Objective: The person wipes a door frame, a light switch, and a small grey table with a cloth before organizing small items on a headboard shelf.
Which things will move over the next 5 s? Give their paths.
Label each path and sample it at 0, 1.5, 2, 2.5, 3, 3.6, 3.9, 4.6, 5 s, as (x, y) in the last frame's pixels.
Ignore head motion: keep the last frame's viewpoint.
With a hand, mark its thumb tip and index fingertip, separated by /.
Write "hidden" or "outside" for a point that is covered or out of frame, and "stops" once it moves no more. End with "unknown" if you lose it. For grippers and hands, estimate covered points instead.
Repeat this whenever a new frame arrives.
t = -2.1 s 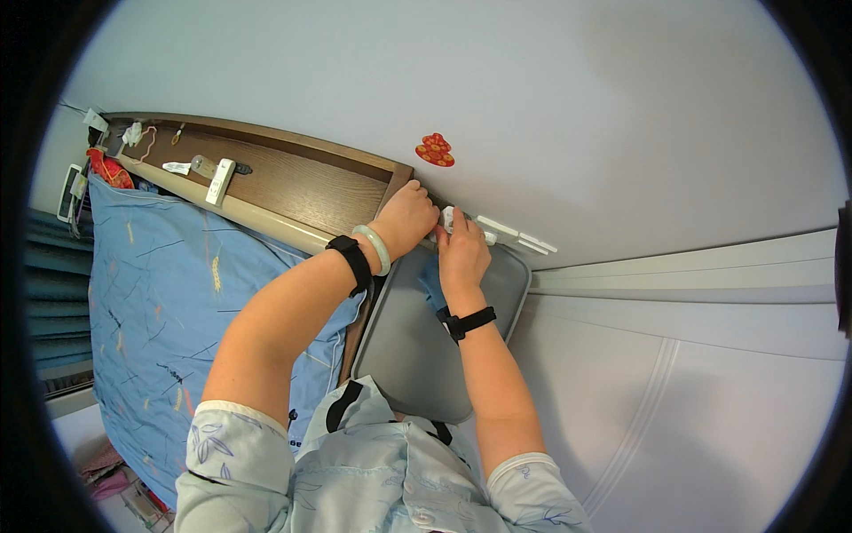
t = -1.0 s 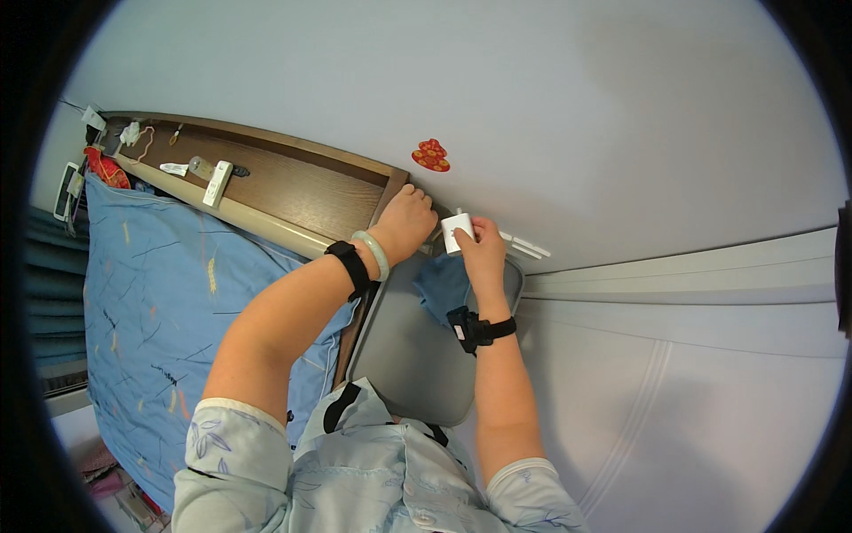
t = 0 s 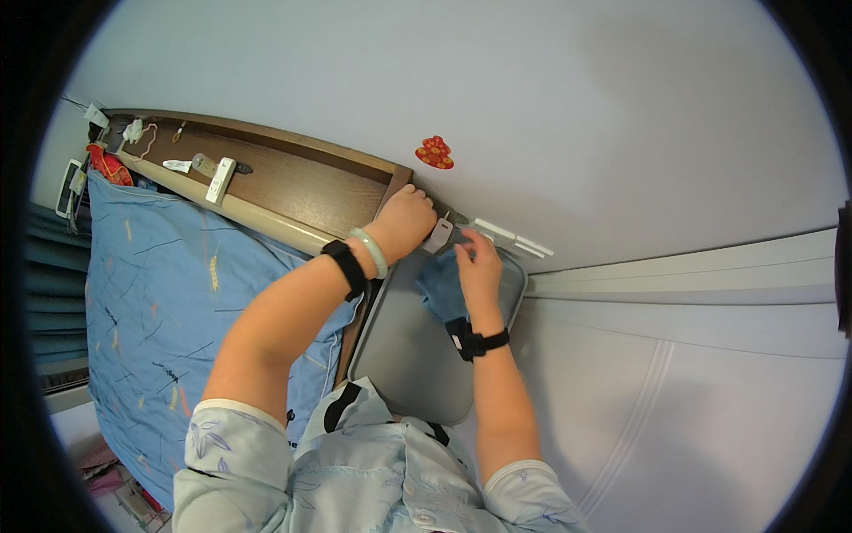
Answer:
blue cleaning cloth: (442, 282) (449, 236) (461, 251) (449, 244) (452, 258) (454, 240) (425, 204) (429, 244) (487, 245)
left hand: (420, 226)/(424, 221) (430, 272)/(433, 261) (426, 269)/(429, 259) (430, 265)/(427, 263) (429, 268)/(427, 265) (426, 269)/(425, 262) (419, 283)/(423, 269) (397, 297)/(405, 281) (401, 308)/(409, 295)
right hand: (457, 254)/(464, 238) (456, 268)/(458, 247) (461, 262)/(475, 235) (445, 263)/(449, 239) (456, 279)/(460, 256) (456, 268)/(453, 235) (434, 225)/(427, 194) (444, 280)/(426, 250) (486, 266)/(483, 239)

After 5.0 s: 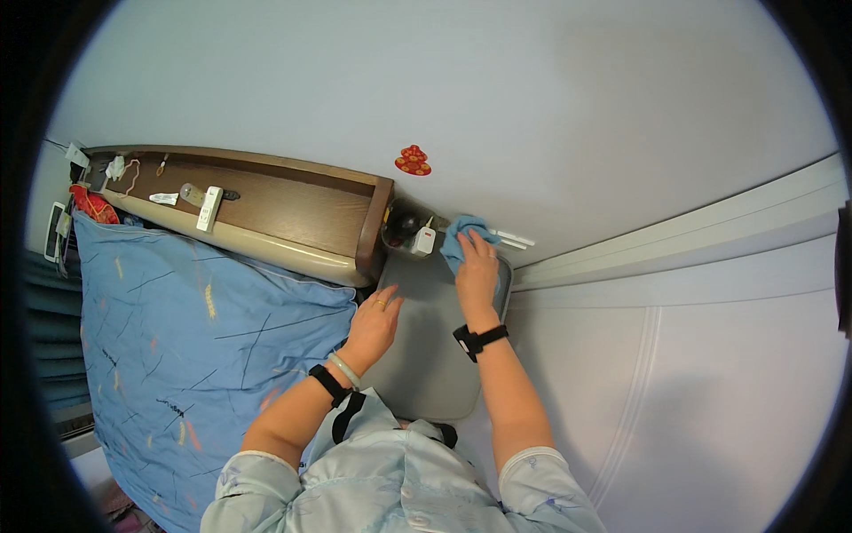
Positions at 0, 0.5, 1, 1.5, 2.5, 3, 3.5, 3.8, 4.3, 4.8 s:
blue cleaning cloth: (466, 240) (485, 254) (518, 261) (503, 258) (493, 271) (498, 256) (469, 250) (464, 253) (460, 274) (507, 271)
left hand: (394, 313)/(399, 300) (393, 316)/(399, 304) (392, 319)/(398, 307) (381, 323)/(385, 313) (382, 327)/(384, 320) (385, 327)/(389, 320) (381, 329)/(385, 321) stops
right hand: (468, 263)/(463, 238) (491, 260)/(490, 234) (525, 271)/(531, 251) (504, 255)/(524, 249) (497, 270)/(520, 260) (491, 265)/(516, 247) (461, 265)/(476, 241) (448, 272)/(454, 245) (450, 297)/(451, 273) (498, 292)/(503, 270)

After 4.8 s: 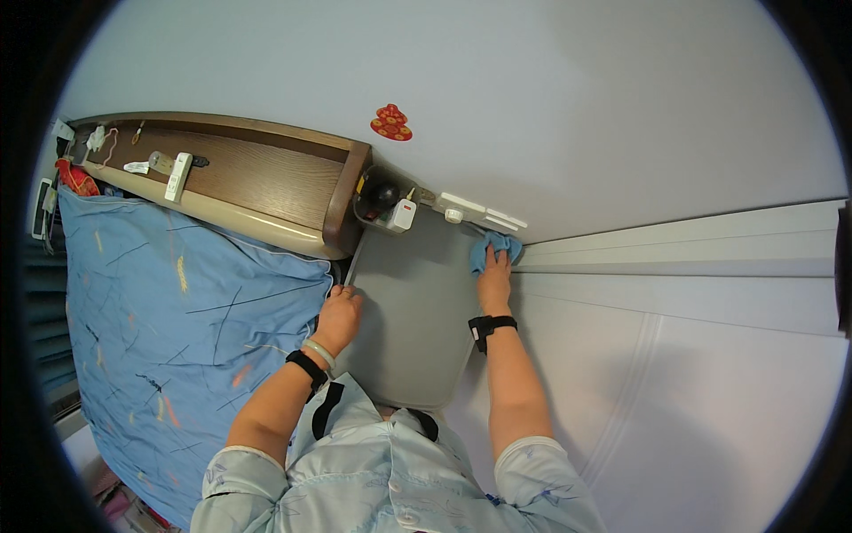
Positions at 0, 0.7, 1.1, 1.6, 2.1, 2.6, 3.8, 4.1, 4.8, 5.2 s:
blue cleaning cloth: (494, 251) (382, 259) (416, 237) (383, 290) (429, 245) (489, 248) (404, 284) (380, 307) (360, 336) (363, 271)
left hand: (355, 308)/(355, 303) (330, 338)/(332, 326) (316, 355)/(315, 348) (325, 353)/(327, 345) (327, 353)/(330, 342) (333, 346)/(332, 338) (336, 347)/(333, 338) (335, 350)/(332, 338) (334, 352)/(337, 338) (335, 363)/(341, 353)
right hand: (482, 273)/(489, 249) (383, 283)/(385, 264) (401, 236)/(410, 220) (385, 304)/(368, 296) (412, 253)/(401, 236) (475, 274)/(476, 248) (396, 318)/(390, 294) (390, 316)/(381, 302) (368, 354)/(357, 340) (366, 288)/(359, 268)

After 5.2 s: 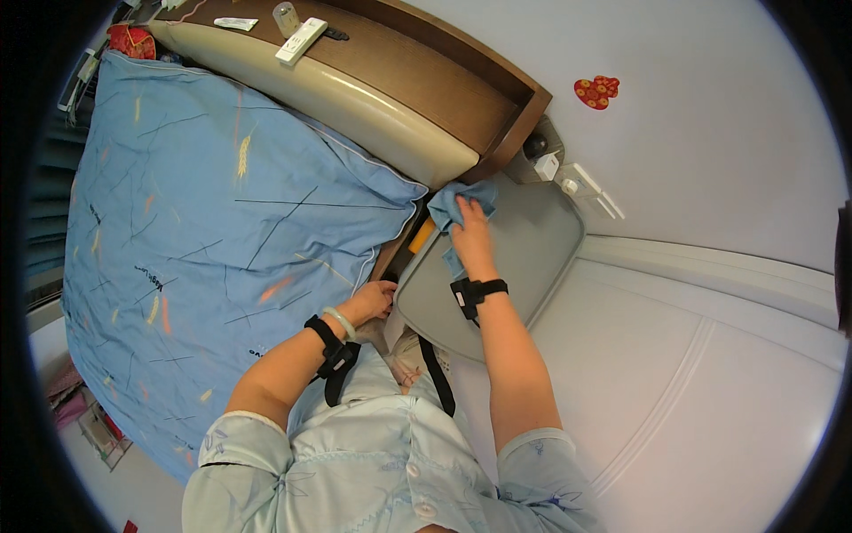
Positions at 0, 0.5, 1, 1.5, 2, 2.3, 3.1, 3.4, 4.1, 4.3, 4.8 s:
blue cleaning cloth: (461, 208) (402, 289) (474, 343) (569, 232) (533, 277) (507, 315) (436, 313) (465, 290) (445, 268) (521, 229) (544, 239)
right hand: (458, 226)/(457, 204) (407, 323)/(388, 310) (486, 358)/(477, 358) (573, 263)/(576, 239) (528, 313)/(537, 286) (496, 349)/(511, 323) (409, 336)/(436, 316) (466, 309)/(479, 290) (458, 295)/(450, 272) (520, 260)/(518, 236) (531, 272)/(544, 247)

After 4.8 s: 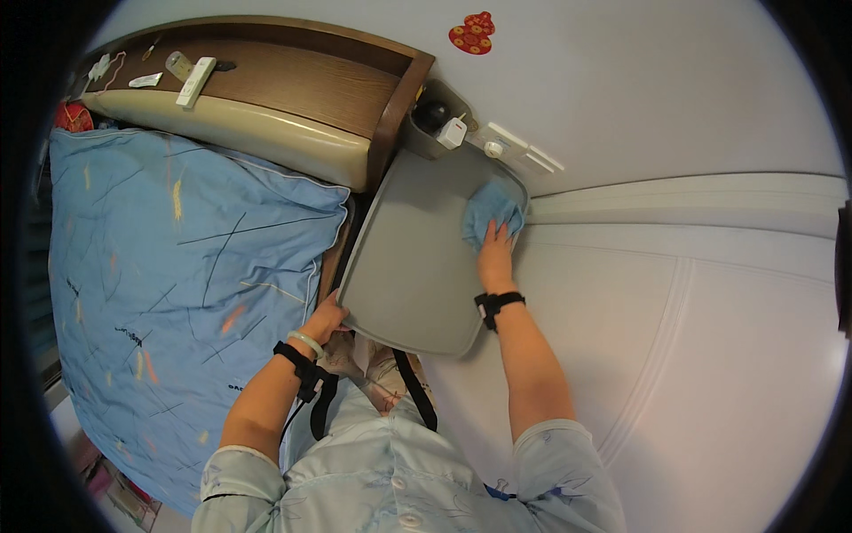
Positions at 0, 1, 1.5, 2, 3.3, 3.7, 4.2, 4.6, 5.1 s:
blue cleaning cloth: (491, 213) (383, 268) (470, 179) (389, 280) (435, 318) (420, 313) (392, 313) (453, 320) (370, 291)
right hand: (485, 250)/(493, 221) (378, 302)/(379, 271) (455, 211)/(460, 185) (403, 303)/(391, 280) (446, 345)/(434, 332) (406, 339)/(397, 316) (406, 346)/(392, 331) (448, 348)/(450, 329) (358, 323)/(357, 298)

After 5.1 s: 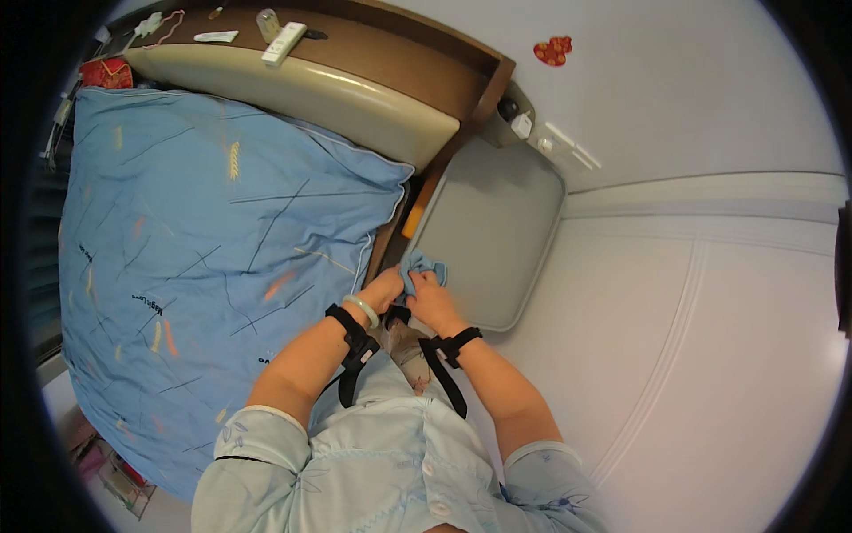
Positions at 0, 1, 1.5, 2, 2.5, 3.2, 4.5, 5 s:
blue cleaning cloth: (422, 270) (475, 102) (434, 85) (389, 82) (371, 67) (417, 67) (403, 78) (410, 90)
left hand: (408, 281)/(418, 274) (359, 262)/(362, 249) (370, 253)/(371, 242) (355, 266)/(354, 256) (329, 281)/(331, 270) (315, 282)/(322, 276) (337, 294)/(342, 286) (331, 295)/(336, 286)
right hand: (409, 300)/(408, 277) (477, 128)/(481, 97) (421, 111)/(414, 85) (370, 123)/(364, 87) (348, 108)/(350, 69) (383, 74)/(414, 60) (380, 112)/(387, 75) (393, 120)/(391, 86)

